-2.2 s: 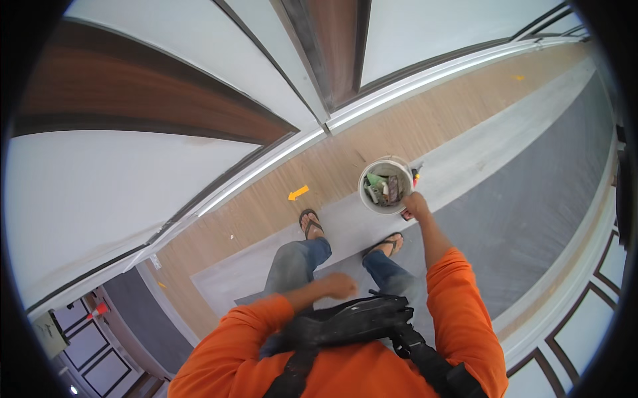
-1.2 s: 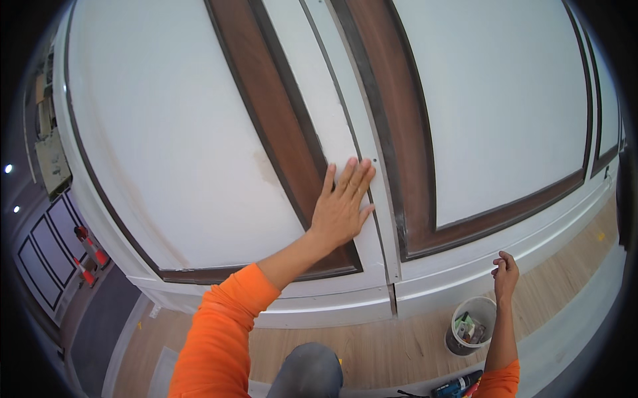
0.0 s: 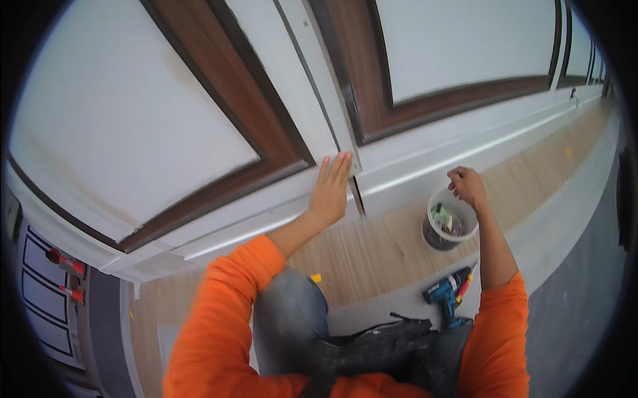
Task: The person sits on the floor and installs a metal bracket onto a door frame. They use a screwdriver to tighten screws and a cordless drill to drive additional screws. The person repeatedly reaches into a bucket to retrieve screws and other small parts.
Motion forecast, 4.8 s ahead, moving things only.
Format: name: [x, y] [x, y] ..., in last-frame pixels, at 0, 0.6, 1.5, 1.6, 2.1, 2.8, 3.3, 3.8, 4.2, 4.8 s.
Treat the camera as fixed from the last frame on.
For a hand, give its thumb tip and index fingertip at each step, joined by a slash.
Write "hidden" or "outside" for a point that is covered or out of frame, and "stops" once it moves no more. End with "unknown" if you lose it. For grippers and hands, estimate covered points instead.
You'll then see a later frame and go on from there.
red and yellow screwdriver: [464, 288] [464, 288] [464, 288] [464, 288] [464, 288] [475, 286] [398, 273] [393, 239] [393, 243] [386, 240]
left hand: [342, 189]/[346, 160] [343, 224]/[350, 199] [369, 236]/[370, 213] [365, 261]/[370, 248] [360, 280]/[361, 280] [401, 235]/[402, 240] [340, 184]/[353, 190] [370, 237]/[373, 231] [370, 240]/[373, 236] [367, 235]/[371, 226]
right hand: [454, 174]/[450, 175] [460, 212]/[460, 215] [476, 198]/[477, 197] [463, 203]/[465, 200] [477, 286]/[482, 287] [474, 283]/[471, 283] [397, 271]/[399, 259] [398, 248]/[394, 230] [399, 251]/[393, 235] [392, 248]/[387, 232]

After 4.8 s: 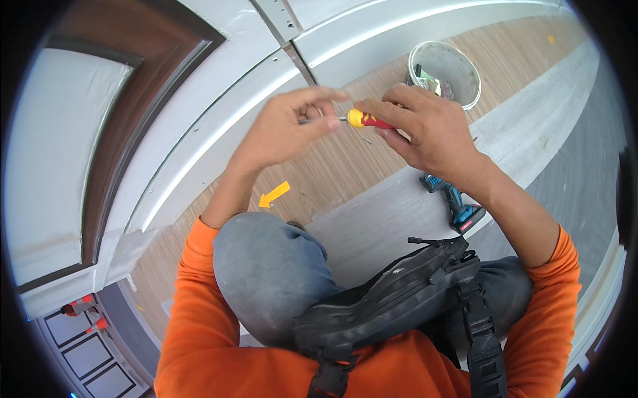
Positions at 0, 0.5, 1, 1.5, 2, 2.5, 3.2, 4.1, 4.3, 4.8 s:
red and yellow screwdriver: [367, 119] [348, 83] [332, 62] [328, 54] [328, 56] [320, 64] [326, 59] [321, 56] [326, 52] [336, 50]
left hand: [335, 117]/[337, 104] [321, 54]/[338, 65] [303, 34]/[323, 37] [297, 29]/[320, 26] [300, 29]/[322, 27] [294, 27]/[313, 28] [300, 28]/[324, 35] [303, 32]/[333, 39] [310, 27]/[336, 39] [312, 25]/[335, 35]
right hand: [382, 131]/[367, 107] [345, 93]/[354, 87] [336, 79]/[337, 52] [340, 72]/[333, 47] [339, 75]/[331, 46] [319, 70]/[331, 56] [325, 66]/[338, 51] [319, 65]/[330, 50] [330, 76]/[339, 52] [332, 67]/[343, 53]

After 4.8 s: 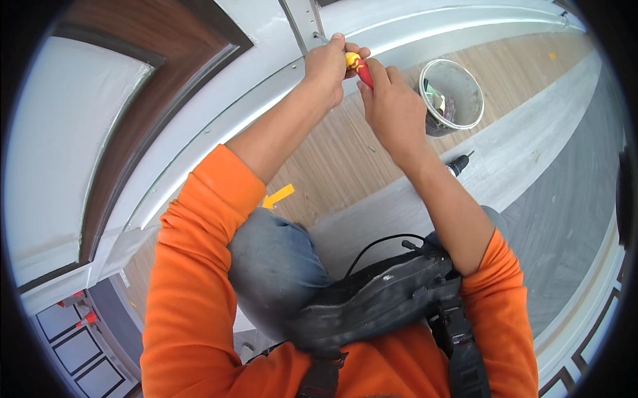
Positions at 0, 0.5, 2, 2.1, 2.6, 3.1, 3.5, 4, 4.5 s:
red and yellow screwdriver: [360, 69] [354, 71] [353, 75] [351, 76] [354, 76] [352, 74] [350, 73] [377, 79] [383, 73]
left hand: [336, 38]/[355, 50] [333, 41]/[352, 50] [333, 40]/[349, 48] [332, 41]/[348, 48] [335, 41]/[352, 50] [336, 42]/[351, 51] [334, 41]/[348, 52] [318, 40]/[329, 46] [332, 24]/[333, 28]
right hand: [353, 84]/[364, 70] [353, 84]/[360, 68] [357, 80]/[358, 69] [357, 76]/[351, 72] [353, 74]/[347, 79] [356, 73]/[352, 70] [352, 75]/[347, 80] [374, 94]/[390, 83] [376, 75]/[384, 67]

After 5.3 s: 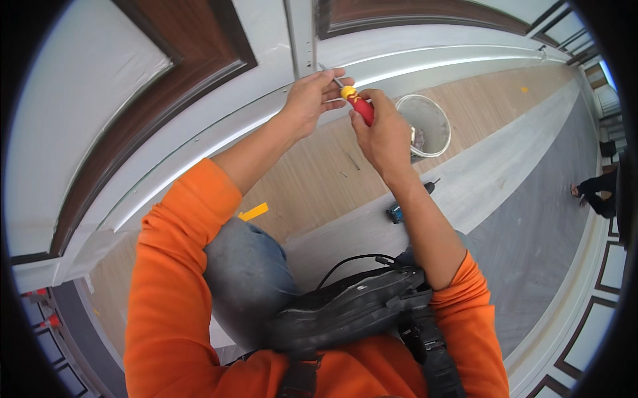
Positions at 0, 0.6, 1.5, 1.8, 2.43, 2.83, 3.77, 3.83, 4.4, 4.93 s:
red and yellow screwdriver: [357, 101] [345, 100] [341, 105] [339, 96] [340, 104] [340, 105] [335, 95] [334, 99] [440, 177] [444, 197]
left hand: [327, 72]/[341, 75] [318, 71]/[336, 72] [319, 70]/[334, 76] [320, 69]/[335, 76] [321, 69]/[334, 77] [321, 69]/[332, 76] [318, 68]/[327, 75] [319, 68]/[328, 77] [300, 116]/[311, 98] [306, 120]/[307, 99]
right hand: [354, 113]/[363, 97] [344, 112]/[352, 95] [336, 106]/[334, 110] [338, 105]/[347, 100] [345, 98]/[337, 102] [342, 99]/[333, 105] [334, 98]/[342, 94] [332, 101]/[340, 99] [443, 176]/[440, 186] [448, 204]/[448, 206]

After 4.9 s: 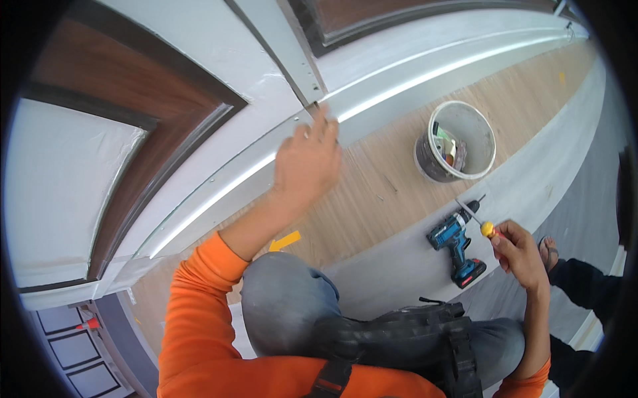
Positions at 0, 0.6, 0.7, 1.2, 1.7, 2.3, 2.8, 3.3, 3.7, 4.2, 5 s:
white plastic bucket: [458, 141] [457, 144] [462, 157] [475, 200] [472, 192] [476, 198] [478, 195] [477, 202] stops
red and yellow screwdriver: [490, 232] [406, 270] stops
bundle of green packet, sandpaper and metal bracket: [449, 148] [452, 151] [456, 163] [458, 180] [536, 218] [517, 254] stops
left hand: [326, 148]/[324, 123] [436, 152]/[428, 153] [434, 166]/[432, 159] [441, 210]/[440, 195] [440, 204]/[437, 190] [444, 210]/[441, 197] [446, 210]/[445, 200] [444, 215]/[444, 205] [444, 216]/[442, 203] [447, 212]/[445, 198] [448, 213]/[445, 199]
right hand: [494, 241]/[494, 241] [428, 257]/[428, 246] [467, 230]/[470, 216] [448, 183]/[459, 158] [538, 215]/[541, 204] [515, 239]/[524, 233] [442, 200]/[444, 189] [443, 216]/[439, 203] [464, 195]/[453, 184] [473, 191]/[470, 185] [449, 201]/[448, 196]

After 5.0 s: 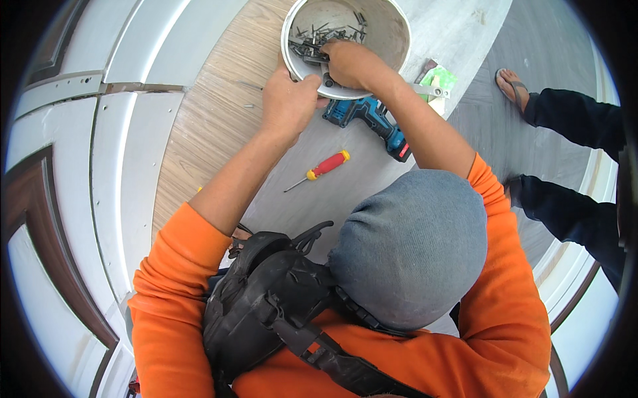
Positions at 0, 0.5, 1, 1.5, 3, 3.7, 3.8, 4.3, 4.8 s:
white plastic bucket: [346, 43] [345, 43] [344, 43] [345, 41] [329, 41] [328, 44] [329, 44] [326, 46] [336, 44]
left hand: [315, 78]/[311, 65] [315, 79]/[311, 67] [315, 77]/[311, 65] [316, 76]/[313, 66] [286, 64]/[284, 56] [286, 67]/[282, 60] [287, 67]/[283, 61] [286, 69]/[281, 61] [290, 68]/[286, 56]
right hand: [331, 66]/[331, 62] [333, 72]/[332, 68] [406, 33]/[397, 19] [334, 45]/[332, 41] [307, 57]/[297, 54] [312, 52]/[295, 52] [324, 48]/[306, 48] [331, 57]/[310, 55] [331, 77]/[304, 70]

